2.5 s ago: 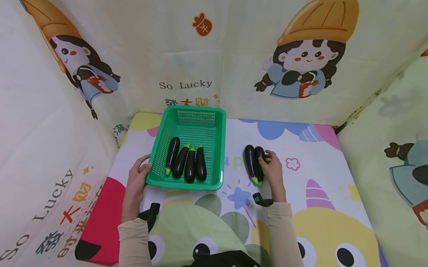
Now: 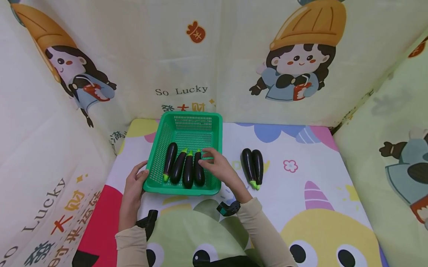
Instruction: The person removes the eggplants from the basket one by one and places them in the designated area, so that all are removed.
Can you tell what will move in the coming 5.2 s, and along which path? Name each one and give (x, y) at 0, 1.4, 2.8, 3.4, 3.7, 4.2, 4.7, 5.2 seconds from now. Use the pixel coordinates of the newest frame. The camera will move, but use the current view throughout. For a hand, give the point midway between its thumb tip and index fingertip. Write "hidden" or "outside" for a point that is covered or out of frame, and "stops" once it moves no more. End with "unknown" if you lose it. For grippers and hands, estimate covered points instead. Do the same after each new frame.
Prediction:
dark purple eggplant: (199, 170) (199, 171) (198, 169) (197, 167) (196, 162) (196, 155) (202, 150) (216, 147)
right hand: (199, 155) (194, 159) (198, 160) (197, 157) (195, 154) (196, 145) (205, 141) (220, 140)

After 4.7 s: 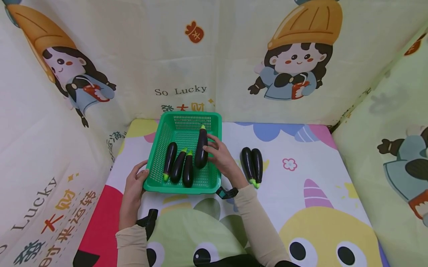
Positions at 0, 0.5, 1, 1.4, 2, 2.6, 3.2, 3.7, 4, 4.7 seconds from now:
dark purple eggplant: (201, 149) (215, 146) (228, 146) (243, 146) (258, 149) (264, 155) (266, 159) (266, 161) stops
right hand: (204, 140) (220, 139) (233, 140) (248, 141) (264, 144) (271, 149) (273, 153) (271, 156) stops

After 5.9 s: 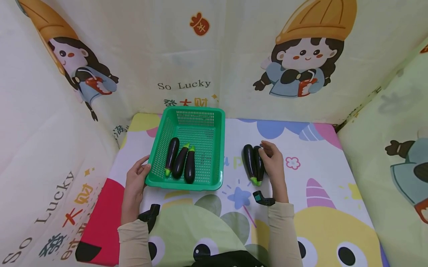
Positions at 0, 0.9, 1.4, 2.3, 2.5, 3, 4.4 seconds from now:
right hand: (261, 146) (218, 148) (197, 153) (191, 162) (191, 162) (191, 162) (186, 156)

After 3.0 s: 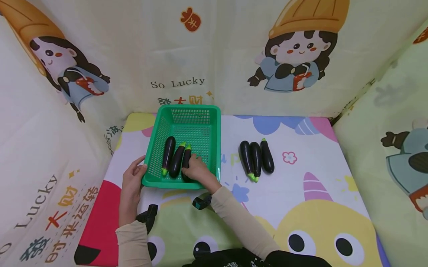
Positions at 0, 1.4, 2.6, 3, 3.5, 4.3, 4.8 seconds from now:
dark purple eggplant: (187, 164) (182, 158) (199, 144) (217, 138) (239, 136) (262, 138) (273, 142)
right hand: (187, 161) (182, 155) (203, 144) (221, 140) (243, 138) (269, 140) (280, 145)

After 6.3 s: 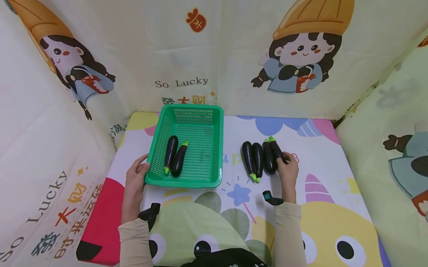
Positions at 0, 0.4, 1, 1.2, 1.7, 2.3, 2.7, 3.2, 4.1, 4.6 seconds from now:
right hand: (283, 156) (284, 155) (280, 149) (273, 147) (249, 143) (215, 144) (193, 149) (178, 150) (176, 155) (173, 159)

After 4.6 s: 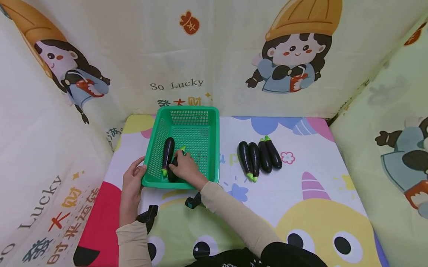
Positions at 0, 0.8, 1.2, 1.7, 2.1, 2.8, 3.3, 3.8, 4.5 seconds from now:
dark purple eggplant: (175, 165) (178, 165) (177, 165) (173, 158) (176, 154) (192, 148) (214, 142) (239, 138) (270, 144)
right hand: (170, 161) (174, 161) (174, 161) (173, 153) (177, 149) (195, 143) (217, 137) (243, 135) (276, 140)

